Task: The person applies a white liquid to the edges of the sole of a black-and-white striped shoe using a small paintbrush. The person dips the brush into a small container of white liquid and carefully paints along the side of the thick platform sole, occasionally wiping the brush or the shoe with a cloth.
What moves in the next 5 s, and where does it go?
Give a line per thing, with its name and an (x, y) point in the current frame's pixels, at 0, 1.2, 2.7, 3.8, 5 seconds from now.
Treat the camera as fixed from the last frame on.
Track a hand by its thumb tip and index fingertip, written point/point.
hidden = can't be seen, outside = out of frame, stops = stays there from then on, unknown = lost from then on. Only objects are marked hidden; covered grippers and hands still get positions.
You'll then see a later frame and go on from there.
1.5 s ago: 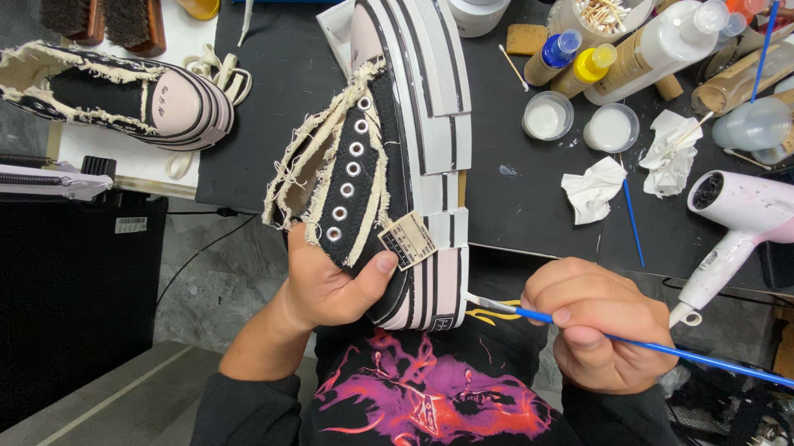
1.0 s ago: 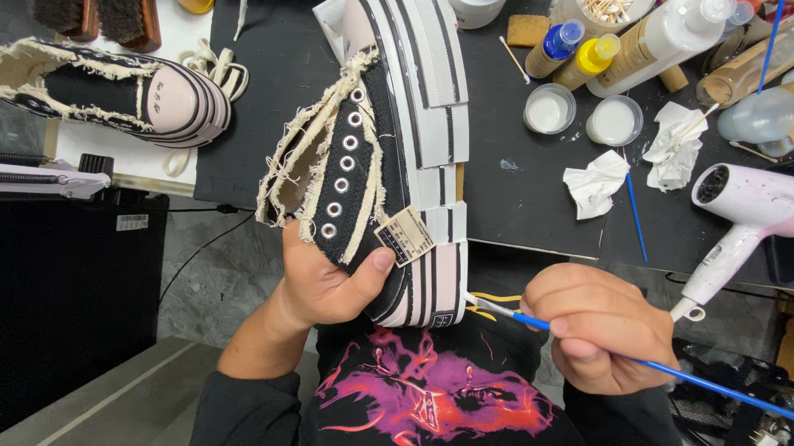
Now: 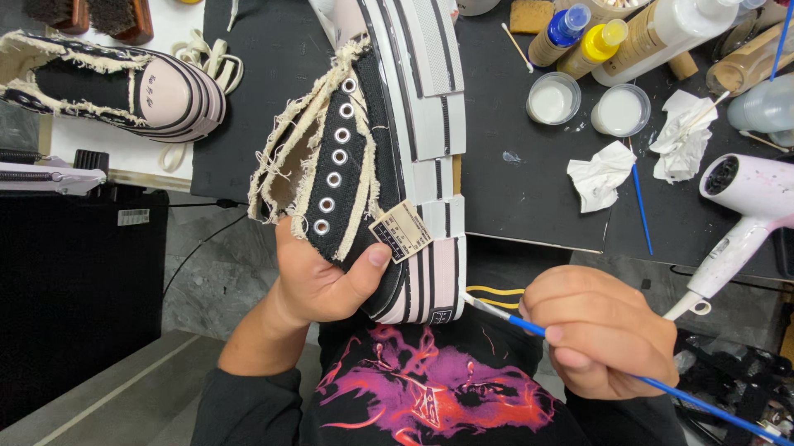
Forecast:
black-and-white striped platform sneaker: (376, 156) (352, 131) (343, 124) stops
blue-handled flat paintbrush: (624, 369) (582, 375) (583, 366) (573, 365) (591, 358)
left hand: (381, 244)/(386, 211) (364, 200)/(373, 171) (351, 177)/(359, 154) stops
right hand: (555, 344)/(561, 326) (545, 370)/(554, 347) (541, 351)/(558, 337) (535, 349)/(551, 330) (540, 334)/(552, 319)

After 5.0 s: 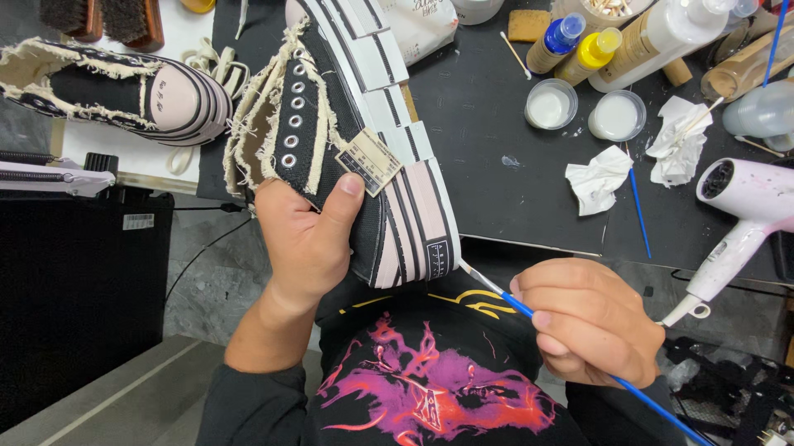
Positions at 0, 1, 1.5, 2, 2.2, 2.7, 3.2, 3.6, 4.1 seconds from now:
black-and-white striped platform sneaker: (346, 124) (353, 134) (356, 138) (365, 140) (366, 142) (367, 139) (365, 140) (370, 139) (370, 147)
blue-handled flat paintbrush: (586, 351) (623, 345) (641, 321) (640, 307) (636, 305) (637, 291) (636, 289) (622, 285) (622, 298)
left hand: (355, 176)/(364, 155) (357, 179)/(366, 155) (364, 188)/(376, 164) (369, 194)/(381, 169) (373, 195)/(385, 173) (375, 195)/(386, 173) (374, 201)/(385, 169) (380, 219)/(388, 188) (379, 228)/(386, 199)
right hand: (536, 328)/(547, 313) (575, 312)/(584, 295) (607, 309)/(597, 281) (612, 292)/(609, 272) (607, 288)/(606, 269) (613, 287)/(614, 261) (614, 286)/(615, 260) (592, 275)/(594, 257) (581, 277)/(579, 265)

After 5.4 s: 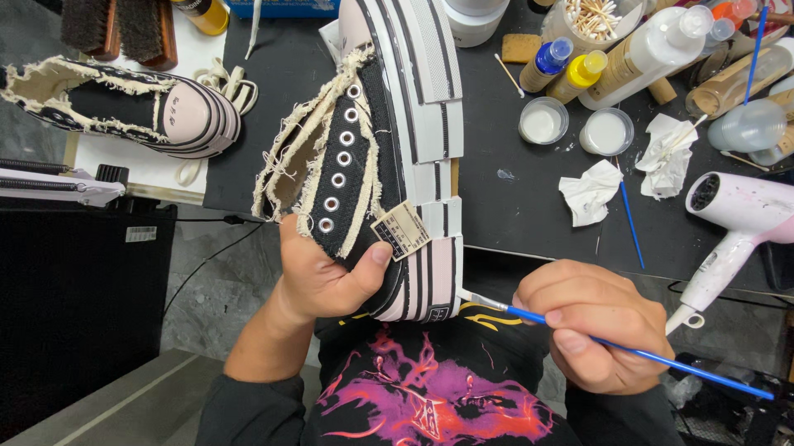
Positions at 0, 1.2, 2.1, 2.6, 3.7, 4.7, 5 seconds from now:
black-and-white striped platform sneaker: (378, 161) (361, 152) (342, 146) (339, 138) (331, 131) stops
blue-handled flat paintbrush: (612, 343) (584, 376) (571, 363) (561, 364) (553, 360) (544, 356) (536, 356)
left hand: (383, 241)/(388, 209) (366, 219)/(369, 190) (346, 195)/(351, 171) (342, 183)/(347, 162) (334, 172)/(339, 150) (330, 167)/(335, 145) (328, 165)/(333, 144)
right hand: (553, 325)/(550, 313) (533, 353)/(540, 341) (524, 342)/(539, 331) (513, 337)/(531, 335) (504, 321)/(521, 323) (506, 326)/(523, 328) (492, 313)/(506, 320)

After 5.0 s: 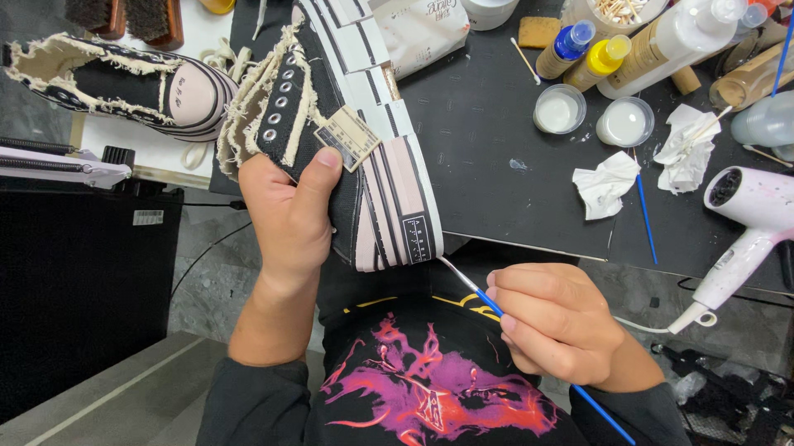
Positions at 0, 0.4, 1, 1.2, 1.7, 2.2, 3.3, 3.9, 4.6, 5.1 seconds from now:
black-and-white striped platform sneaker: (330, 111) (328, 111) (331, 115) (336, 118) (341, 121) (349, 132) (372, 149) (386, 157) (392, 157) (394, 161)
blue-handled flat paintbrush: (543, 356) (540, 345) (588, 303) (597, 306) (605, 306) (621, 296) (635, 278) (640, 255) (642, 246) (641, 238)
left hand: (332, 151)/(338, 128) (327, 149)/(333, 123) (334, 152)/(343, 130) (339, 152)/(348, 135) (346, 156)/(351, 132) (356, 170)/(364, 153) (376, 203)/(382, 179) (390, 224)/(393, 195) (396, 229)/(402, 206) (399, 233)/(404, 210)
right hand: (498, 309)/(513, 317) (499, 304)/(518, 310) (549, 288)/(546, 271) (563, 287)/(562, 270) (575, 291)/(568, 272) (585, 273)/(574, 268) (583, 252)/(569, 258) (591, 227)/(585, 230) (600, 220)/(584, 229) (604, 215)/(589, 219)

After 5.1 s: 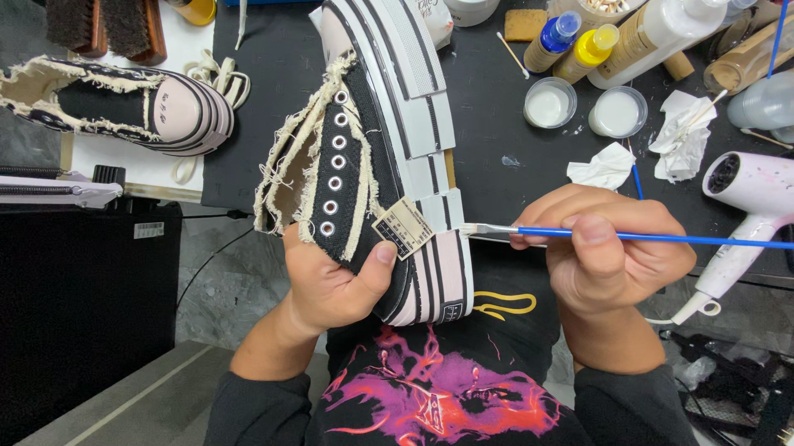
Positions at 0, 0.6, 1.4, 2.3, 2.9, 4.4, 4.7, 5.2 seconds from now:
black-and-white striped platform sneaker: (378, 167) (381, 161) (321, 151) (367, 201) (356, 192) (366, 202) (365, 204) (372, 211)
blue-handled flat paintbrush: (633, 237) (634, 275) (631, 312) (672, 321) (615, 356) (594, 386) (617, 405) (650, 379)
left hand: (388, 241)/(392, 216) (390, 236)/(394, 212) (309, 148)/(341, 137) (399, 258)/(402, 163) (390, 253)/(393, 155) (399, 259)/(402, 164) (399, 264)/(402, 169) (407, 273)/(405, 180)
right hand: (594, 215)/(580, 218) (615, 253)/(612, 244) (632, 331)/(629, 287) (665, 328)/(665, 286) (589, 341)/(614, 323) (564, 363)/(604, 364) (634, 423)/(656, 394) (644, 359)/(649, 333)

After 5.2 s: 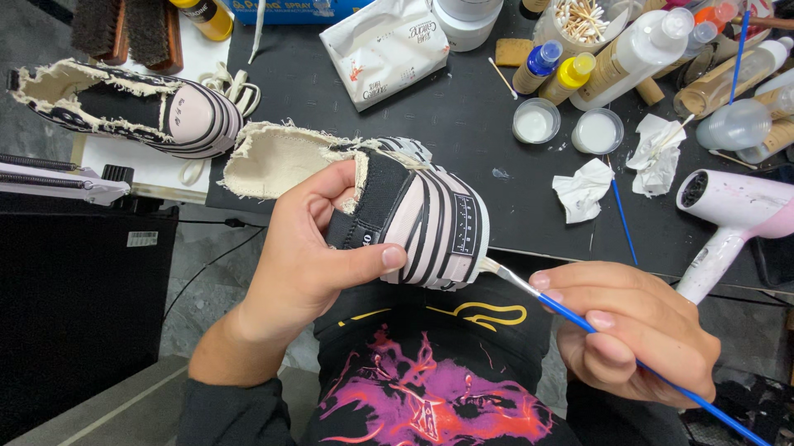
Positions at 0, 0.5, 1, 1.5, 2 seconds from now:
blue-handled flat paintbrush: (617, 348) (598, 356) (600, 356) (568, 374) (568, 373)
right hand: (610, 329)/(616, 309) (590, 329)/(617, 333) (591, 328)/(601, 321) (571, 370)/(578, 348) (564, 374)/(583, 358)

